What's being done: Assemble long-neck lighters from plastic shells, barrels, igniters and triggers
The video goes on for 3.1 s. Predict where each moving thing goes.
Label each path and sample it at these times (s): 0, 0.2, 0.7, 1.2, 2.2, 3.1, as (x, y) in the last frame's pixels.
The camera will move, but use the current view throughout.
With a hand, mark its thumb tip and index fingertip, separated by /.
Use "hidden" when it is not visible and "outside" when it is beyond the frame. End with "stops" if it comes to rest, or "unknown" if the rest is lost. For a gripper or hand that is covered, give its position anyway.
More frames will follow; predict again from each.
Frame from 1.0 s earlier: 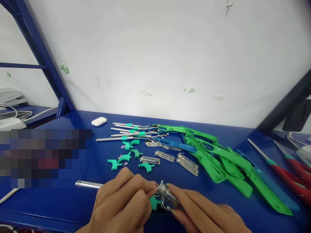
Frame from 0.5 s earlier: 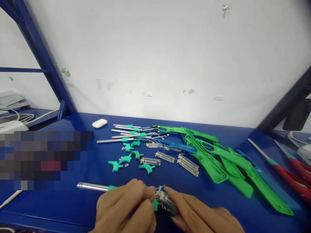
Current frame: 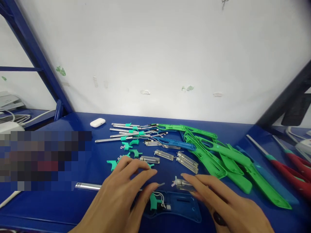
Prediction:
clear lighter fuel tank: hidden (182, 188) (180, 191) (180, 191) (178, 193) (180, 196)
left hand: (151, 177)/(161, 171) (153, 180)/(160, 192) (153, 181)/(163, 193) (153, 182)/(162, 192) (155, 186)/(162, 197) (157, 192)/(165, 198)

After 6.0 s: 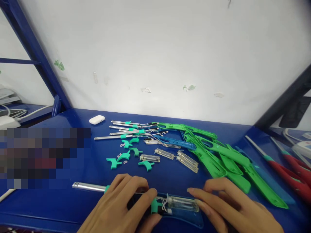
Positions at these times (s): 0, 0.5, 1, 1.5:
blue long-neck lighter body with metal barrel: (155, 205) (150, 204) (146, 203) (146, 202)
open blue shell half: (177, 142) (173, 142) (171, 142) (163, 156)

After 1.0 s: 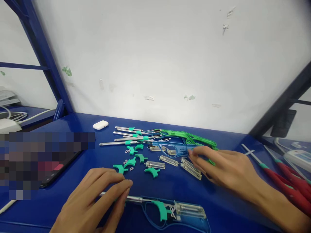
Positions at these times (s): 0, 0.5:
open blue shell half: (179, 150) (171, 163)
left hand: (118, 186)/(132, 187) (123, 180)/(132, 178)
right hand: (201, 155)/(195, 160) (182, 166)/(182, 164)

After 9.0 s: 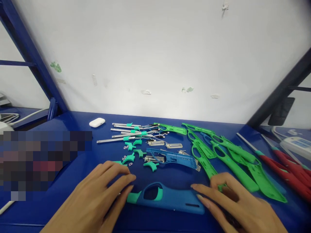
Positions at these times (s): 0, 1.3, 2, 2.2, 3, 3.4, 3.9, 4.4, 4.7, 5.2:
blue long-neck lighter body with metal barrel: (155, 196) (150, 195) (150, 195) (150, 195) (150, 195) (150, 195) (163, 190) (160, 190) (157, 192) (159, 198)
blue shell cover with slot: (173, 199) (171, 197) (171, 197) (171, 197) (171, 197) (171, 197) (176, 194) (172, 193) (168, 195) (169, 198)
purple and red handled screwdriver: hidden hidden (213, 128) (217, 137) (243, 136) (269, 143) (252, 161) (238, 161) (236, 165) (247, 164)
left hand: (122, 187)/(136, 181) (147, 145)/(146, 137) (147, 140)/(143, 135) (165, 145)/(159, 148) (195, 164)/(187, 168) (197, 169)/(189, 176) (197, 184)/(204, 196) (196, 186)/(198, 194) (188, 202)/(192, 194) (182, 201)/(189, 193)

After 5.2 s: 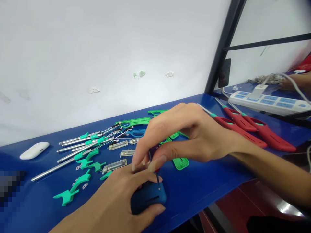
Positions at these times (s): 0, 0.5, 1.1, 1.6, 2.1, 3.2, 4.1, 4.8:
blue long-neck lighter body with metal barrel: (139, 199) (142, 198) (146, 197) (153, 198) (146, 199) stops
blue shell cover with slot: (146, 197) (147, 196) (153, 198) (156, 197) (151, 195) stops
purple and red handled screwdriver: (155, 161) (149, 160) (148, 157) (152, 161) (146, 167) (150, 170) (150, 175) (143, 174)
left hand: (150, 200)/(156, 187) (160, 199)/(163, 186) (156, 179)/(161, 190) (153, 181)/(159, 189) (158, 200)/(158, 186) (161, 200)/(162, 185) (162, 199)/(162, 183) (161, 198)/(162, 181)

